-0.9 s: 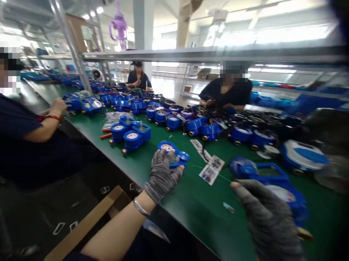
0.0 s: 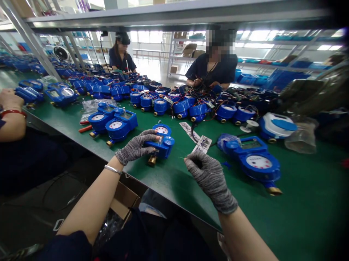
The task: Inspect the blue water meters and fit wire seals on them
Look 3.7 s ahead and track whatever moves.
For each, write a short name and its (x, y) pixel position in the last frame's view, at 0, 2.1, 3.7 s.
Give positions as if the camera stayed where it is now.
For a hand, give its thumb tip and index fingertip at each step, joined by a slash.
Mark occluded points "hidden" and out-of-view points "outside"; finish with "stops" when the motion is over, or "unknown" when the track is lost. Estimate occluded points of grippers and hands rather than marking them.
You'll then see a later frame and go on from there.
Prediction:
thin green wire seal: (184, 159) (174, 178) (174, 179)
left hand: (156, 150)/(159, 139) (167, 179)/(166, 181) (172, 178)/(170, 179)
right hand: (187, 160)/(187, 161) (173, 180)/(173, 172) (172, 184)/(173, 178)

